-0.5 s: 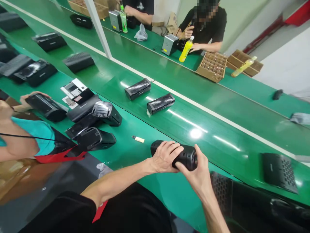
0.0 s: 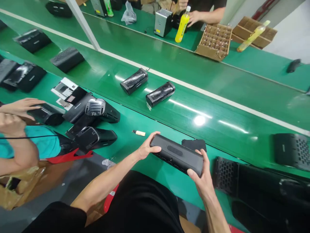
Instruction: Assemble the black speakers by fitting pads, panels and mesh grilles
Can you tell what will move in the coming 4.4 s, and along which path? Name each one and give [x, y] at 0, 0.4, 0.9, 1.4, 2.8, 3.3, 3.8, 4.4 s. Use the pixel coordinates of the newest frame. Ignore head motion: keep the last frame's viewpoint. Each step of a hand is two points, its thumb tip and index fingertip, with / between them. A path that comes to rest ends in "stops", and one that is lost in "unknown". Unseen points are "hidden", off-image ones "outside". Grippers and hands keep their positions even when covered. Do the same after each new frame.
black speaker: [177, 155] [179, 157] [179, 160] [174, 165] [244, 115] stops
black honeycomb grille panel: [227, 176] [227, 176] [227, 176] [227, 176] [227, 176] [227, 174] [168, 161] [168, 161]
left hand: [160, 149]/[159, 133] [162, 154]/[162, 137] [159, 162]/[160, 143] [155, 161]/[157, 146] [205, 155]/[214, 163] [179, 149]/[175, 150] [171, 141]/[171, 140] [183, 143]/[181, 136]

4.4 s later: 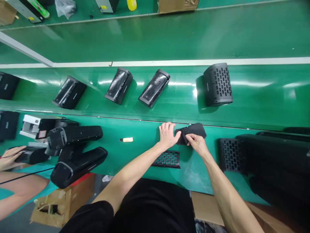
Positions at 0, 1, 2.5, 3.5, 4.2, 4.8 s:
thin black fabric pad: [192, 133] hidden [165, 158] [165, 160] [165, 162] [166, 163]
left hand: [179, 132]/[175, 125] [179, 133]/[179, 121] [160, 150]/[159, 151] [150, 159]/[155, 154] [155, 151]/[151, 150] [155, 150]/[153, 150]

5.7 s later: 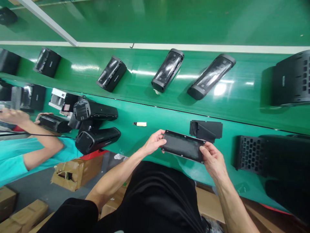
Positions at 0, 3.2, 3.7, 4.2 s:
black speaker: [212, 76] [185, 143] [185, 143] [183, 135]
black honeycomb grille panel: [183, 146] [175, 141] [176, 143] [176, 136]
left hand: [168, 141]/[168, 136] [174, 136]/[189, 123] [174, 131]/[189, 120] [177, 124]/[184, 120]
right hand: [200, 146]/[202, 145] [190, 140]/[208, 109] [188, 137]/[207, 110] [189, 147]/[211, 123]

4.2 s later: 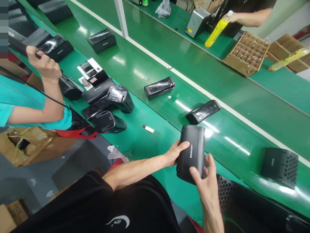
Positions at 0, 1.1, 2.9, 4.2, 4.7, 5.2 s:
black speaker: [191, 153] [201, 159] [210, 162] hidden [282, 148] [282, 148]
black speaker: [203, 112] [203, 112] [203, 112] [162, 124] [154, 115] [146, 106]
black honeycomb grille panel: [180, 152] hidden [210, 164] hidden [289, 151] [289, 151]
black honeycomb grille panel: [225, 192] [225, 192] [225, 192] [225, 192] [225, 192] [217, 188]
left hand: [188, 142]/[188, 142] [189, 148]/[180, 131] [191, 149]/[186, 137] [157, 130]/[157, 116] unknown
right hand: [189, 165]/[208, 154] [187, 176]/[212, 173] unknown

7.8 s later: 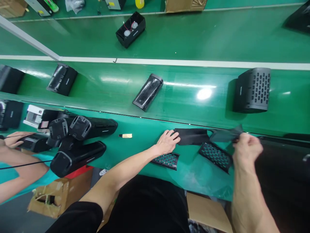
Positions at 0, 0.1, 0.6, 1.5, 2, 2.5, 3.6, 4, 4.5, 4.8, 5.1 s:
black honeycomb grille panel: [166, 160] [166, 160] [166, 160] [166, 159] [167, 158] [167, 160] [169, 166] stops
thin black fabric pad: [226, 135] [240, 136] [184, 160] [162, 161] [164, 160] [163, 164] [164, 169] stops
left hand: [176, 143]/[179, 140] [176, 143]/[179, 140] [180, 147]/[182, 143] [155, 157]/[158, 157] [156, 149]/[156, 145] [157, 155]/[157, 148] [154, 157]/[157, 151] [153, 155]/[157, 151] [154, 164]/[158, 150] stops
right hand: [241, 135]/[236, 136] [262, 140]/[258, 140] [199, 156]/[196, 154] [178, 161]/[176, 159] [177, 157]/[180, 153] [177, 162]/[178, 155] [184, 163]/[185, 160] [182, 162]/[185, 162] [184, 162]/[184, 157] stops

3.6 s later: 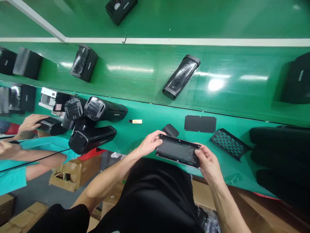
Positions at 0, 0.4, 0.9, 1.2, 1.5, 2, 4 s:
black speaker: [181, 76] [181, 76] [181, 76] [181, 76] [181, 76] [181, 76] [198, 77]
black honeycomb grille panel: [178, 151] [178, 150] [180, 151] [180, 151] [180, 151] [181, 151] [164, 125]
thin black fabric pad: [178, 151] [178, 150] [179, 151] [180, 151] [180, 151] [181, 150] [161, 125]
left hand: [164, 141]/[166, 136] [163, 140]/[166, 137] [164, 148]/[168, 136] [164, 149]/[169, 136] [164, 150]/[169, 136] [165, 146]/[169, 136] [149, 110]/[174, 119]
right hand: [195, 148]/[195, 146] [192, 147]/[195, 148] [195, 147]/[194, 144] [195, 147]/[194, 144] [194, 147]/[194, 145] [197, 145]/[196, 142] [199, 77]/[205, 76]

